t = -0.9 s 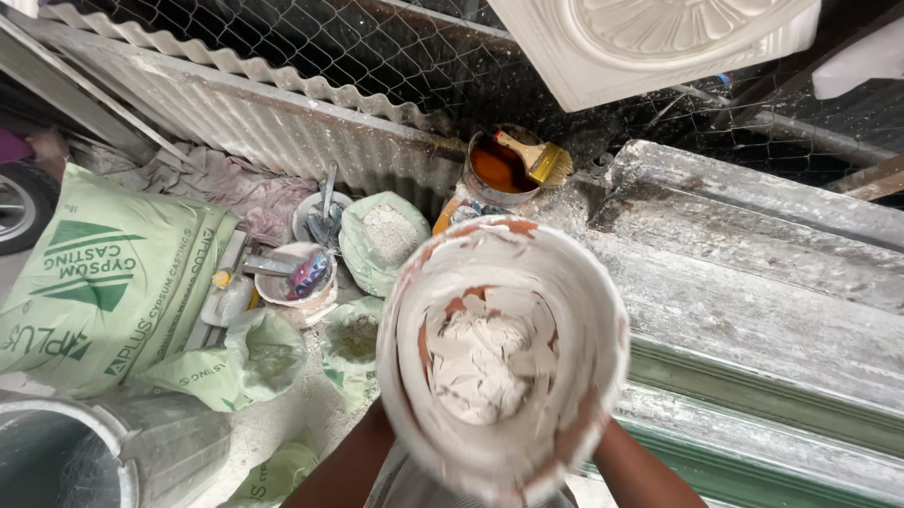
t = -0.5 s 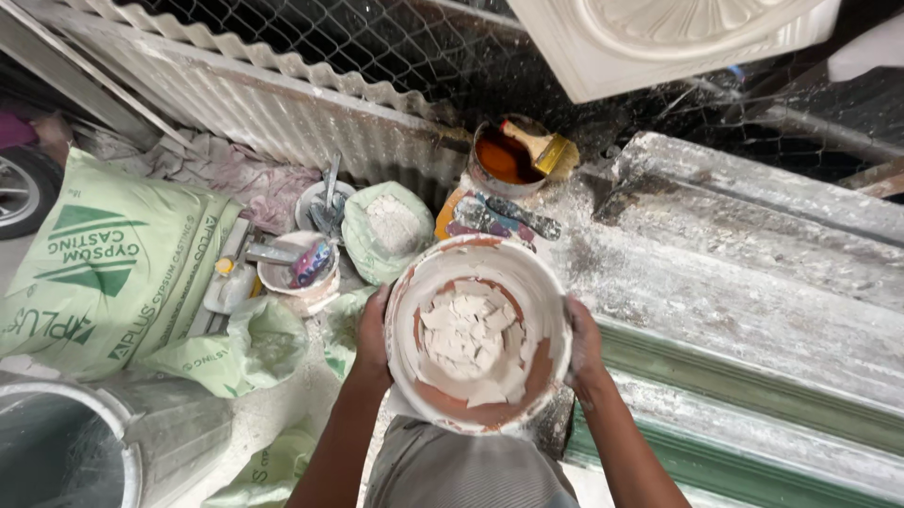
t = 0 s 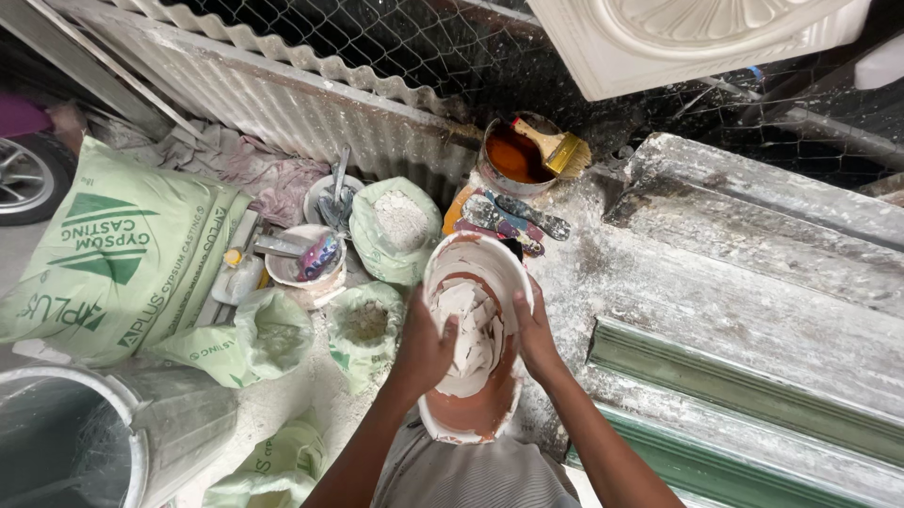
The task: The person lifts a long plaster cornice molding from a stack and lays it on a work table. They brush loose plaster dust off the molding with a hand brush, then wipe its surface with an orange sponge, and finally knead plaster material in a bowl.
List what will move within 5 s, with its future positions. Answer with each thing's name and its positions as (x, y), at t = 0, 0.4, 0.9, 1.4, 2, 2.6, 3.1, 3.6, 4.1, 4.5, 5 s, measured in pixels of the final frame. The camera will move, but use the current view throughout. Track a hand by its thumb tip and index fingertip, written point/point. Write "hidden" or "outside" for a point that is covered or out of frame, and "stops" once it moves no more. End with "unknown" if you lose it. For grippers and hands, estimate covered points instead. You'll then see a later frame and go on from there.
terracotta-colored flexible plastic bowl: (473, 339) (466, 338) (466, 336) (472, 332) (460, 326) (459, 326) (465, 330) (469, 335) (499, 333) (506, 369) (442, 321)
left hand: (456, 316)/(423, 283) (412, 322)/(412, 292) (400, 316)/(397, 297) (382, 331)/(381, 309) (428, 319)/(418, 274) (422, 307)/(412, 275) (391, 319)/(380, 300) (380, 324)/(390, 312) (394, 314)/(401, 293) (451, 335)/(459, 330) (390, 346)/(373, 310)
right hand: (520, 295)/(525, 278) (517, 280)/(521, 263) (499, 291)/(520, 259) (508, 256)/(507, 227) (498, 293)/(502, 281) (512, 292)/(535, 247) (533, 335)/(540, 314) (541, 319)/(534, 304) (541, 351)/(549, 330) (536, 332)/(542, 312) (505, 324)/(504, 308)

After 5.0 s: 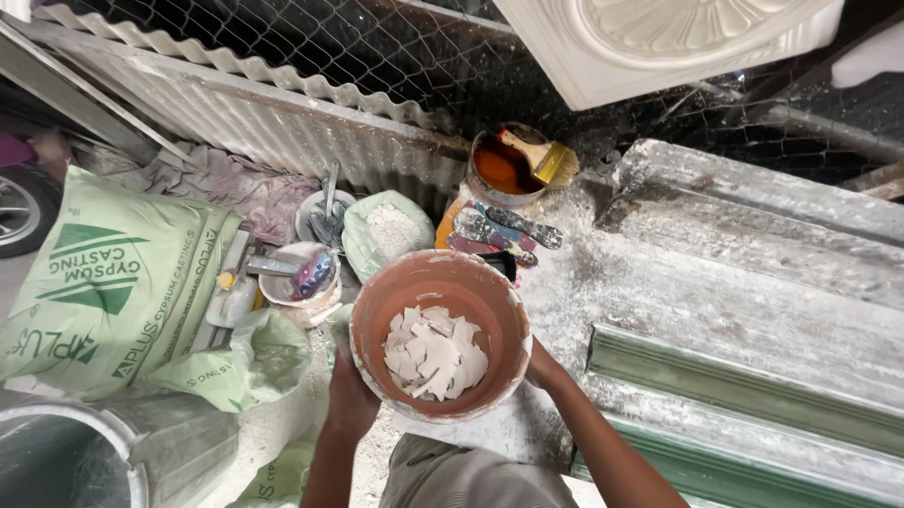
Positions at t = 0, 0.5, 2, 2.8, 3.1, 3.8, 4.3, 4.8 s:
terracotta-colored flexible plastic bowl: (439, 336) (457, 337) (443, 332) (419, 359) (415, 371) (421, 359) (428, 365) (425, 370)
plaster-speckled scraper with purple handle: (492, 234) (487, 227) (448, 319) (449, 361) (439, 357) (415, 336) (418, 347) (449, 364)
left hand: (388, 366)/(369, 331) (382, 332)/(384, 323) (460, 335)/(453, 330) (454, 315)/(452, 306) (454, 351)/(456, 341) (426, 341)/(427, 343) (424, 341)/(424, 336) (428, 351)/(428, 347)
right hand: (503, 335)/(501, 317) (525, 270)/(524, 248) (494, 278)/(495, 254) (442, 299)/(428, 280) (424, 315)/(405, 296) (407, 304)/(397, 291) (413, 311)/(404, 301) (408, 322)/(401, 311)

